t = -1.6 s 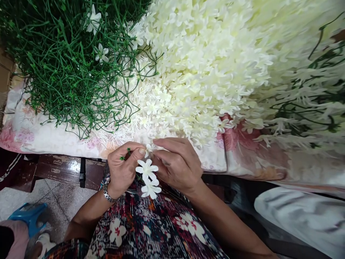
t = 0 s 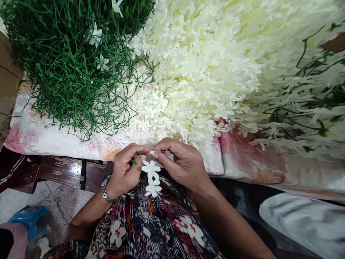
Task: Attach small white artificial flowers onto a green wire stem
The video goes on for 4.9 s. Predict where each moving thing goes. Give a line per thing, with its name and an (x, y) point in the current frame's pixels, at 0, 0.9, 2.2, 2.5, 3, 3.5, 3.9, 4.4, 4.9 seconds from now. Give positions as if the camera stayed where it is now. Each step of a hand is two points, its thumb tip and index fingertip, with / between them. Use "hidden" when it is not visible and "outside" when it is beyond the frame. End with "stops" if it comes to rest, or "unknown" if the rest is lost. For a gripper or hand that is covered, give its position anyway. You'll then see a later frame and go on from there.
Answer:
green wire stem with white flowers: (149, 170) (151, 176) (146, 170) (145, 172) (141, 175) (148, 177) (150, 174) (151, 177) (159, 190)
small white artificial flower: (153, 153) (151, 156) (146, 153) (146, 154) (148, 153) (150, 156) (149, 154) (155, 155) (155, 159)
left hand: (145, 156)/(151, 154) (142, 157)/(146, 156) (142, 155)/(142, 159) (142, 155)/(141, 159) (143, 156)/(142, 160) (146, 158)/(147, 160) (144, 159)/(146, 160) (147, 160)/(151, 160) (158, 168)/(155, 173)
right hand: (156, 156)/(155, 154) (158, 158)/(155, 157) (150, 155)/(147, 156) (150, 155)/(147, 156) (158, 162)/(154, 154) (158, 158)/(153, 158) (156, 157)/(151, 157) (167, 159)/(159, 153) (160, 168)/(156, 166)

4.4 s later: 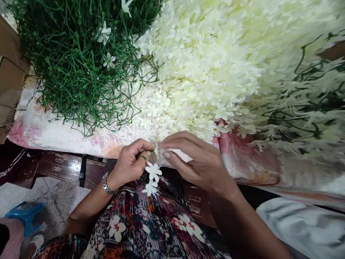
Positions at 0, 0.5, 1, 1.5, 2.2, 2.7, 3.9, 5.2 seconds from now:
green wire stem with white flowers: (151, 172) (159, 183) (148, 170) (140, 170) (154, 170) (132, 175) (151, 158) (159, 165)
small white artificial flower: (156, 150) (156, 154) (157, 158) (154, 160) hidden hidden hidden hidden
small white artificial flower: hidden hidden hidden (160, 141) (156, 146) (136, 158) (152, 137) (162, 142)
left hand: (148, 156)/(152, 156) (159, 163)/(156, 168) (146, 152)/(152, 157) (144, 151)/(149, 153) (150, 151)/(152, 154) (130, 160)/(133, 163) (147, 139)/(148, 143) (152, 151)/(159, 150)
right hand: (168, 154)/(161, 149) (161, 163)/(157, 160) (166, 142)/(166, 144) (165, 146)/(166, 148) (166, 142)/(162, 129) (133, 140)/(132, 141) (179, 141)/(176, 142) (171, 144)/(169, 148)

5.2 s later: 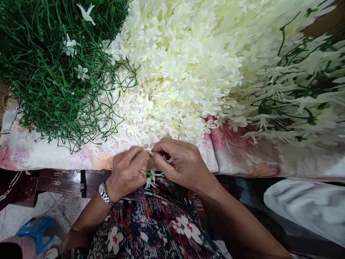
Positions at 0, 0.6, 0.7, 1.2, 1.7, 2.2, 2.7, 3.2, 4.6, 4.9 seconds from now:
green wire stem with white flowers: (149, 176) (144, 177) (143, 178) (146, 178) (144, 179) (147, 180) (158, 186) (153, 182) stops
small white artificial flower: (150, 152) (159, 149) (159, 151) (152, 156) (147, 156) (156, 152) (152, 170) (162, 160) (158, 166) (157, 165)
left hand: (141, 161)/(148, 160) (142, 159)/(147, 153) (142, 159)/(146, 155) (146, 161)/(150, 160) (144, 159)/(149, 162) (144, 160)/(148, 154) (149, 166)/(152, 163) (151, 165)/(156, 166) (150, 166)/(158, 163) (149, 166)/(158, 166)
right hand: (158, 154)/(157, 158) (166, 153)/(164, 155) (167, 154)/(166, 156) (162, 161)/(159, 163) (159, 168)/(154, 147) (164, 155)/(161, 155) (159, 168)/(153, 171) (168, 162)/(168, 161) (166, 169)/(164, 170) (165, 168)/(161, 168)

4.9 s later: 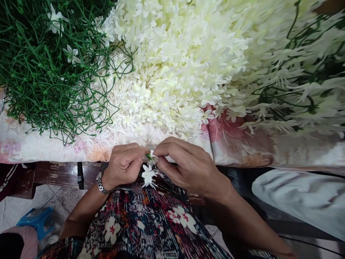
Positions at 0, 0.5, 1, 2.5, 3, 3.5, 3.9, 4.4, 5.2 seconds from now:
green wire stem with white flowers: (148, 172) (150, 170) (149, 169) (147, 171) (138, 171) (141, 168) (148, 167) (152, 166) (155, 152)
small white artificial flower: (152, 156) (152, 153) (151, 153) (148, 153) (144, 151) (145, 143) (151, 146) (158, 146) hidden
left hand: (144, 157)/(153, 156) (144, 156)/(147, 163) (143, 156)/(143, 166) (141, 156)/(149, 156) (138, 153)/(143, 155) (146, 149)/(141, 154) (155, 153)/(150, 156) (158, 152)/(152, 159) (149, 143)/(147, 137)
right hand: (160, 158)/(156, 158) (159, 157)/(155, 158) (157, 157)/(153, 158) (155, 155)/(151, 156) (164, 156)/(158, 149) (168, 168)/(169, 157) (172, 160)/(164, 154) (170, 155)/(164, 154) (184, 163)/(177, 149)

